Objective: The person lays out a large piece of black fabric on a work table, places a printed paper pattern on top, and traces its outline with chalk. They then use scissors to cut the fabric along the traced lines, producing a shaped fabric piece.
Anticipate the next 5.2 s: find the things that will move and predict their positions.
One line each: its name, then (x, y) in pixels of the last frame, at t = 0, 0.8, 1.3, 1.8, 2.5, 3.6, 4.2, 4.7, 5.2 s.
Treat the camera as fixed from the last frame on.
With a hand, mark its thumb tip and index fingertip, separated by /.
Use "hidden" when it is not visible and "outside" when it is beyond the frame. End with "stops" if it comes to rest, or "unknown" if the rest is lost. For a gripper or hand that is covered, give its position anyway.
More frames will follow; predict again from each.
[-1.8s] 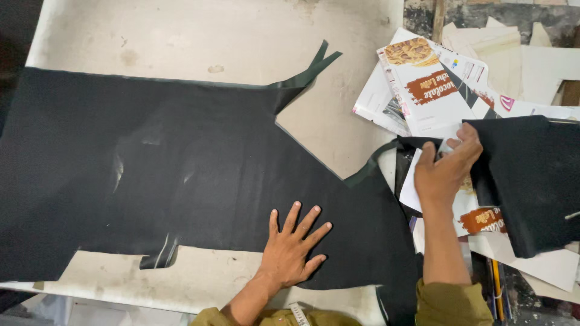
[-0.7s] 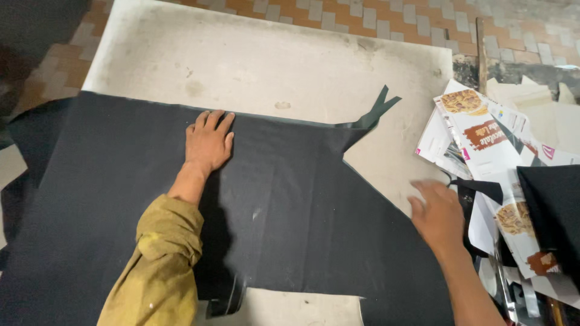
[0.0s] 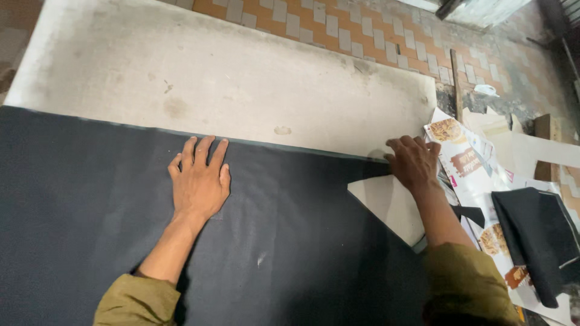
large black fabric sheet: (276, 240) (284, 247) (279, 245) (274, 246) (262, 242) (261, 242) (256, 241) (259, 246) (277, 216)
left hand: (226, 169)/(224, 143) (234, 160)/(226, 154) (232, 159)/(223, 157) (226, 162)/(218, 158) (216, 159)/(211, 153) (218, 156)/(213, 153) (173, 148)/(159, 131) (105, 128)/(90, 125) (208, 226)/(195, 188)
right hand: (387, 158)/(390, 146) (364, 169)/(369, 162) (362, 170)/(369, 164) (363, 170)/(371, 168) (360, 169)/(373, 167) (297, 223)/(312, 192) (297, 222)/(318, 186) (302, 223)/(323, 187) (302, 215)/(324, 182)

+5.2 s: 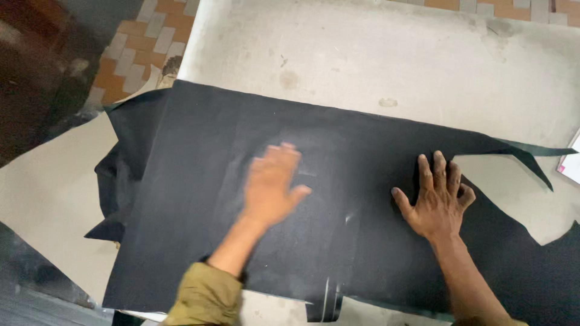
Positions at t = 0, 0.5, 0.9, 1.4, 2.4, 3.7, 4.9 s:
left hand: (301, 197)/(292, 161) (322, 222)/(308, 190) (337, 210)/(327, 177) (356, 191)/(332, 167) (358, 191)/(333, 167) (491, 252)/(492, 212) outside/(548, 231)
right hand: (396, 196)/(425, 161) (414, 189)/(443, 151) (521, 293)/(551, 263) outside outside outside outside

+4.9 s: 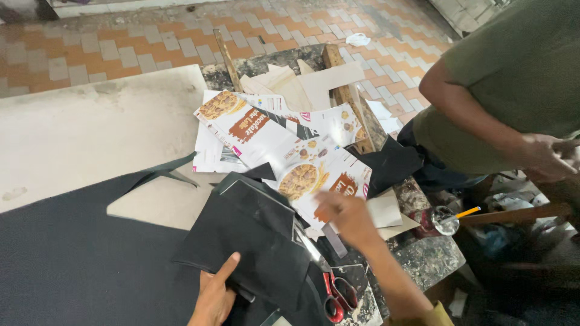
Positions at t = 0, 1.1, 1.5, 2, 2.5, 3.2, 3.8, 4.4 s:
bundle of folded black fabric pieces: (246, 240) (257, 244) (229, 255) (82, 69) (71, 161) stops
long cereal-box pattern piece: (281, 154) (281, 154) (281, 154) (285, 169) (279, 162) (101, 85) (49, 131) (49, 131)
wide cereal-box pattern piece: (222, 149) (222, 149) (222, 149) (222, 149) (222, 149) (222, 149) (222, 149) (262, 130)
Kleenex-box pattern piece: (285, 129) (285, 129) (285, 129) (285, 129) (285, 129) (285, 129) (278, 148) (290, 144)
left hand: (231, 258)/(220, 244) (238, 269)/(239, 265) (216, 264)/(213, 248) (62, 81)/(77, 72) (199, 186)/(196, 182) (114, 123)/(92, 117) (222, 193)/(241, 155) (237, 189)/(241, 145)
right hand: (322, 207)/(319, 197) outside/(166, 299) (288, 246)/(289, 229) (361, 220)/(376, 211) (359, 215)/(362, 207) (339, 205)/(340, 197) (316, 175)/(321, 179) (318, 172)/(323, 171)

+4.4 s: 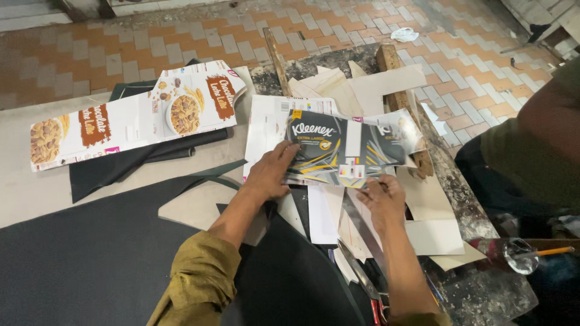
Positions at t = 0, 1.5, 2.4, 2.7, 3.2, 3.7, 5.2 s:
wide cereal-box pattern piece: (313, 131) (168, 98) stops
Kleenex-box pattern piece: (344, 149) (436, 244) (209, 294) (236, 321) outside outside (236, 308)
left hand: (287, 191)/(296, 147) (184, 163)/(180, 131) outside/(180, 315) outside outside outside outside
right hand: (373, 181)/(377, 180) (479, 296)/(474, 282) (365, 293)/(358, 287) (312, 318)/(300, 312) outside outside outside/(315, 313)

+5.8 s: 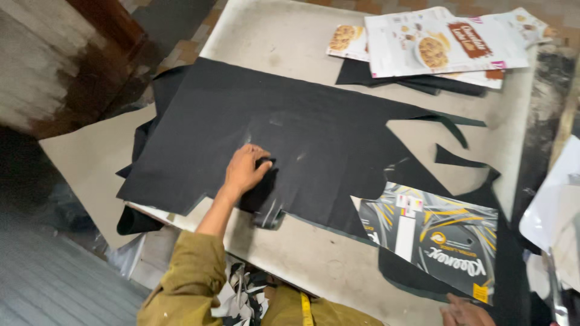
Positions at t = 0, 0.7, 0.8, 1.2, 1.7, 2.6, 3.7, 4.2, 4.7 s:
Kleenex-box pattern piece: (433, 237) (433, 237) (433, 237) (433, 237) (433, 237) (433, 237) (425, 211) (408, 218) (446, 201)
left hand: (269, 163)/(268, 154) (244, 94)/(245, 67) (251, 103)/(248, 74) (245, 107)/(241, 83) (250, 89)/(247, 87) (247, 78)/(244, 79) (343, 195)/(346, 180) (343, 205)/(339, 186) (399, 211)/(407, 187)
right hand: (439, 291)/(445, 274) (264, 231)/(288, 220) (265, 231)/(285, 221) (270, 236)/(282, 237) (277, 234)/(285, 229) (268, 238)/(276, 231) (479, 293)/(484, 285) (461, 282)/(471, 268) (465, 226)/(476, 220)

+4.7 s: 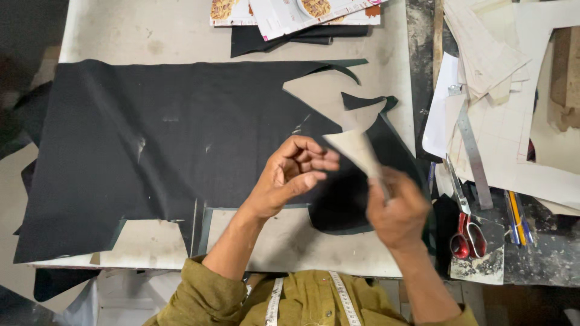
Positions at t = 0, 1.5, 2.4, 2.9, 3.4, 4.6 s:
Kleenex-box pattern piece: (361, 156) (370, 185) (358, 182) (363, 193) (350, 178) (353, 177)
left hand: (309, 181)/(314, 155) (284, 171)/(291, 171) (293, 210)/(291, 196) (282, 189)/(300, 174) (288, 196)/(285, 166) (289, 196)/(283, 171)
right hand: (376, 177)/(385, 167) (448, 192)/(427, 183) (409, 201)/(413, 189) (421, 190)/(418, 182) (395, 205)/(403, 186) (404, 224)/(407, 210)

